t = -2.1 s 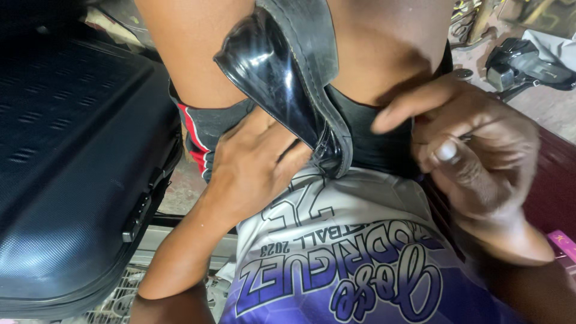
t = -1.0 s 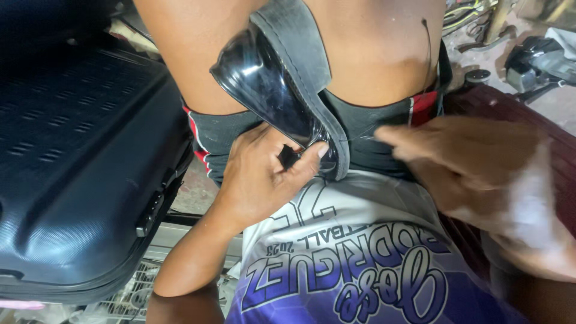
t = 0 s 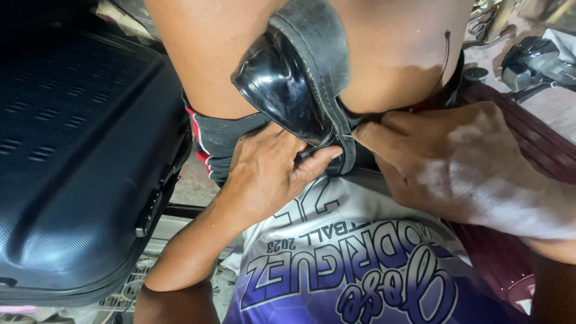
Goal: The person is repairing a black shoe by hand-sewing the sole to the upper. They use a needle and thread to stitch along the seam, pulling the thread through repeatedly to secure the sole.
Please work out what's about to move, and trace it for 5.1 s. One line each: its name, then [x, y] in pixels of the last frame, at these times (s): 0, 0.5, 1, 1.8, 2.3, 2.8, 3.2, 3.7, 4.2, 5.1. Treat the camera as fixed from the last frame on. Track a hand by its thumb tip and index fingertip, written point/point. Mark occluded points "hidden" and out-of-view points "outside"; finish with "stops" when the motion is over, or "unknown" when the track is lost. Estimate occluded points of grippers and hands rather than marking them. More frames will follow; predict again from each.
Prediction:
stitching awl needle: [353, 136] [360, 140] [365, 140] [360, 142] [354, 143] hidden hidden hidden [388, 159] [371, 158]
black sewing thread: [445, 61] [445, 61] [445, 61] [445, 61] [445, 61] [414, 124] [394, 164] [394, 192] [377, 185] [410, 82]
left hand: [335, 156]/[311, 142] [228, 142]/[230, 147] [301, 159]/[290, 143] [311, 147]/[304, 144] [314, 147]/[303, 147] [309, 149]/[302, 132] [369, 170]/[368, 151] [349, 177]/[358, 154] [367, 185]/[384, 106] [364, 178]/[360, 112]
right hand: [382, 156]/[382, 139] [377, 141]/[383, 142] [374, 142]/[381, 141] [368, 148]/[378, 142] [360, 153]/[389, 146] [424, 133]/[479, 146] [398, 164]/[461, 163] [402, 213]/[422, 199] [372, 188]/[402, 176] [416, 148]/[410, 125]

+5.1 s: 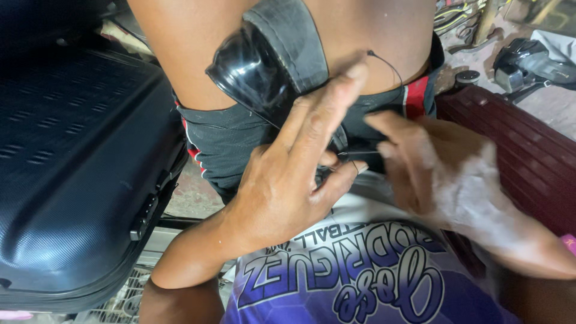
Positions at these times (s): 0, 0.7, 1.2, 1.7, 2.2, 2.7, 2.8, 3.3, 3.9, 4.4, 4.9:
glossy black shoe: [273, 72] [289, 81] [290, 78] [286, 85] [286, 86] [286, 87] [291, 92] [281, 84] [271, 93] [269, 92] [279, 86]
stitching awl needle: [362, 153] [357, 147] [356, 146] [357, 150] hidden hidden hidden hidden [336, 142] [330, 141] [331, 128]
black sewing thread: [389, 70] [390, 75] [395, 72] [396, 91] [390, 94] [382, 98] [382, 109] [368, 114] [353, 120] [353, 120] hidden
left hand: [350, 166]/[339, 96] [271, 150]/[233, 181] [276, 147]/[274, 136] [295, 135]/[283, 147] [304, 144]/[298, 127] [309, 147]/[303, 137] [307, 148]/[301, 138] [306, 141]/[296, 137] [300, 148]/[294, 142] [296, 146]/[285, 147] [305, 141]/[292, 141]
right hand: [404, 141]/[397, 118] [316, 163]/[338, 113] [340, 178]/[364, 97] [352, 157]/[356, 124] [388, 140]/[389, 150] [353, 128]/[368, 150] [367, 127]/[375, 151] [444, 105]/[424, 86] [378, 152]/[347, 136] [371, 153]/[338, 134] [371, 146]/[348, 124]

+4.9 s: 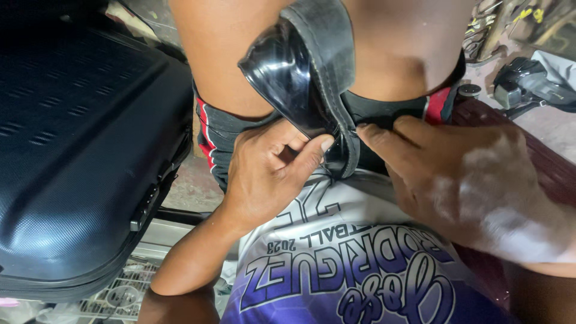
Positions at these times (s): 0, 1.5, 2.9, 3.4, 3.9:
glossy black shoe: [306, 83] [312, 83] [324, 80] [310, 75] [302, 64]
left hand: [326, 142]/[313, 141] [238, 151]/[248, 163] [315, 133]/[315, 126] [300, 128]/[296, 112] [367, 154]/[379, 138]
right hand: [396, 154]/[374, 129] [374, 134]/[381, 133] [371, 140]/[432, 144] [434, 134]/[485, 141] [391, 172]/[439, 155]

